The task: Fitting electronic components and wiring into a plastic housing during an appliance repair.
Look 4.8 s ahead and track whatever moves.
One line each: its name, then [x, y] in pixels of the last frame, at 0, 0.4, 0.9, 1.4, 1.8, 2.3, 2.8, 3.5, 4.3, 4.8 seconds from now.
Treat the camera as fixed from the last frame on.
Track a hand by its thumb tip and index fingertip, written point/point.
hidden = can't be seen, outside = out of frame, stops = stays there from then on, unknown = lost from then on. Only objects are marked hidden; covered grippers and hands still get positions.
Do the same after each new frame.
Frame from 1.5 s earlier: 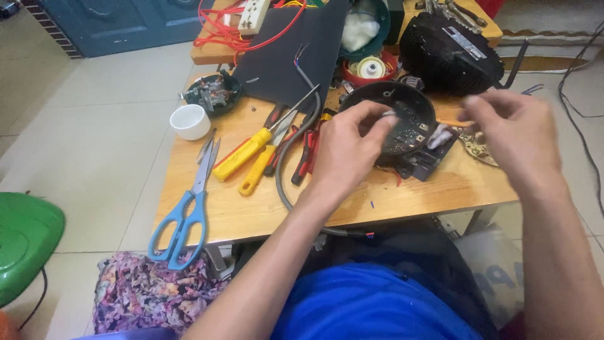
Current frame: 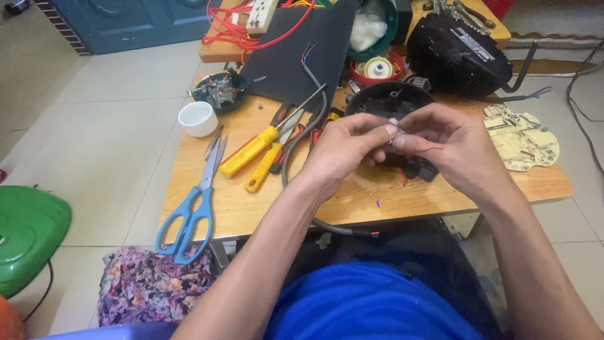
round black plastic housing: [391, 111] [391, 111] [390, 124] [391, 120] [391, 121] [398, 119] [391, 114] [396, 115] [397, 114] [392, 117]
small white cotton wad: [393, 124] [384, 136] hidden hidden hidden hidden [371, 139] [377, 148] [383, 156] hidden
left hand: [388, 133]/[396, 130] [382, 149]/[385, 152] [208, 107]/[205, 106] [198, 109]/[184, 109] [197, 108]/[188, 112] [182, 82]/[178, 86] [364, 145]/[363, 138] [356, 160]/[358, 148] [371, 160]/[372, 160] [363, 164]/[366, 162]
right hand: [401, 144]/[399, 128] [396, 143]/[388, 142] [424, 129]/[446, 128] [422, 127]/[445, 127] [423, 123]/[459, 120] [434, 129]/[452, 120] [431, 129]/[457, 108] [425, 134]/[450, 113] [423, 138]/[449, 117] [423, 136]/[447, 118]

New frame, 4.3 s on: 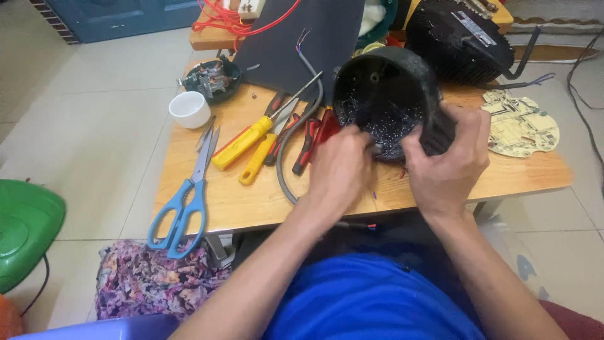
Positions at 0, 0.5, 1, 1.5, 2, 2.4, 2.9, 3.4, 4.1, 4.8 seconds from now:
small white cotton wad: [377, 148] hidden hidden hidden [386, 144] [388, 142] [386, 140] hidden hidden [384, 141]
left hand: [364, 152]/[366, 152] [356, 156]/[360, 154] [374, 153]/[375, 157] [360, 145]/[360, 149] [378, 145]/[380, 147] [375, 146]/[380, 146] [373, 145]/[375, 140] [362, 143]/[370, 135] [363, 143]/[366, 144] [376, 142]/[378, 142]
right hand: [418, 129]/[445, 106] [417, 127]/[442, 107] [419, 126]/[444, 105] [415, 125]/[441, 104] [416, 124]/[441, 102] [414, 123]/[440, 102] [417, 117]/[440, 100] [419, 118]/[442, 97] [416, 118]/[440, 99] [418, 106]/[442, 95]

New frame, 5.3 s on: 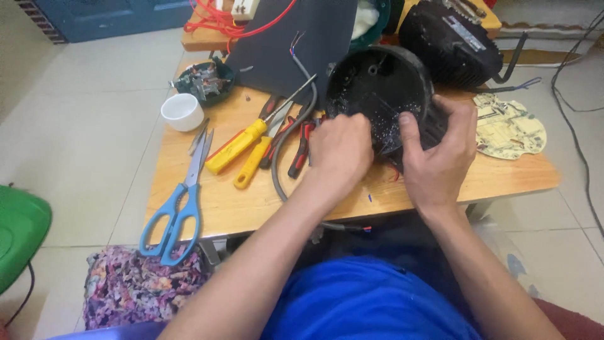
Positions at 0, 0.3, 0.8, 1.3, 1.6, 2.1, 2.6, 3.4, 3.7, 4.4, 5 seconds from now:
round black plastic housing: [380, 100] [382, 101] [383, 100] [385, 100] [390, 98] [400, 98] [403, 95] [397, 104] stops
small white cotton wad: [378, 143] [375, 145] [370, 149] [354, 140] [363, 142] hidden hidden hidden hidden hidden [375, 128]
left hand: [354, 140]/[356, 142] [336, 144]/[342, 140] [357, 153]/[365, 147] [338, 141]/[346, 144] [353, 153]/[356, 141] [387, 164]/[385, 151] [414, 153]/[418, 151] [351, 144]/[354, 143] [351, 151]/[356, 149] [359, 161]/[362, 161] [364, 136]/[369, 128]
right hand: [407, 111]/[432, 100] [409, 109]/[435, 97] [413, 109]/[438, 98] [415, 109]/[438, 99] [417, 107]/[443, 97] [464, 86]/[499, 72] [421, 112]/[421, 120] [430, 120]/[431, 120] [430, 121]/[433, 121] [429, 122]/[426, 128] [422, 117]/[440, 127]

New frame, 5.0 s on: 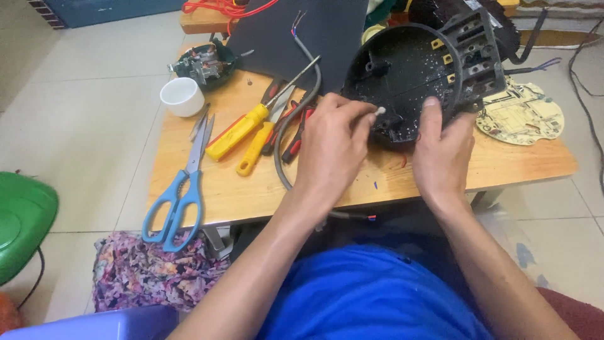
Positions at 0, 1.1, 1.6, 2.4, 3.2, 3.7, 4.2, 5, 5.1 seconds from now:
round black plastic housing: [403, 85] [387, 96] [385, 94] [383, 98] [386, 96] [382, 95] [381, 95] [396, 90] [396, 89]
small white cotton wad: [379, 111] [386, 125] [384, 133] [389, 124] [374, 134] [378, 125] [373, 127] [385, 127] [385, 126]
left hand: [368, 120]/[373, 112] [375, 129]/[381, 122] [373, 137]/[382, 131] [383, 127]/[382, 127] [367, 128]/[372, 136] [377, 127]/[373, 131] [366, 132]/[370, 120] [381, 139]/[379, 127] [381, 136]/[380, 127]
right hand: [429, 99]/[448, 110] [425, 110]/[426, 107] [427, 109]/[427, 107] [426, 113]/[427, 108] [427, 109]/[430, 105] [423, 109]/[425, 106] [422, 110]/[426, 104] [433, 106]/[429, 112] [429, 105]/[431, 113]

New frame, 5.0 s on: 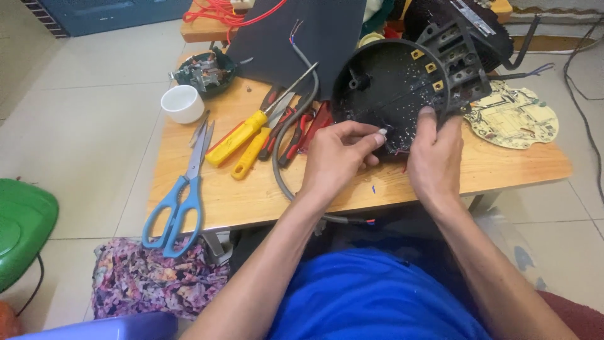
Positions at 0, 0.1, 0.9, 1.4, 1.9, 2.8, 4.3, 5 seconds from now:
round black plastic housing: [393, 96] [393, 96] [395, 98] [393, 96] [397, 94] [385, 102] [384, 99] [380, 100]
right hand: [429, 112]/[426, 118] [425, 111]/[428, 119] [426, 112]/[444, 121] [427, 109]/[445, 117] [425, 106]/[436, 120] [425, 117]/[424, 121] [424, 111]/[424, 114] [419, 116]/[422, 115]

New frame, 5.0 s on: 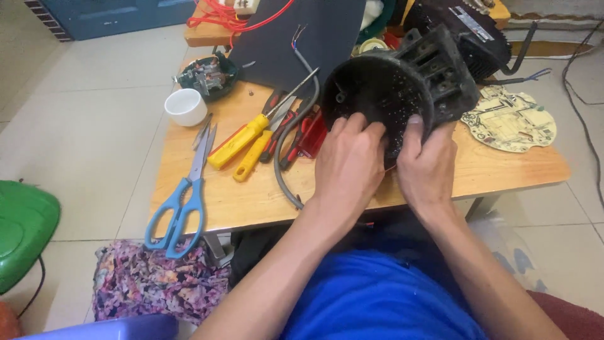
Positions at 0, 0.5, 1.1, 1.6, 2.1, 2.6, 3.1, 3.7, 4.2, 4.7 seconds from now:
left hand: [377, 140]/[382, 133] [376, 143]/[380, 127] [383, 139]/[379, 134] [380, 141]/[390, 125] [389, 141]/[379, 135] [381, 141]/[382, 136] [385, 140]/[378, 132] [388, 135]/[389, 127] [376, 132]/[373, 129] [386, 148]/[390, 139]
right hand: [418, 119]/[422, 117] [425, 117]/[424, 117] [414, 114]/[422, 114] [402, 117]/[418, 119] [410, 115]/[424, 115] [421, 114]/[426, 114] [419, 116]/[422, 116] [424, 115]/[422, 119] [418, 117]/[420, 121] [419, 122]/[423, 117]

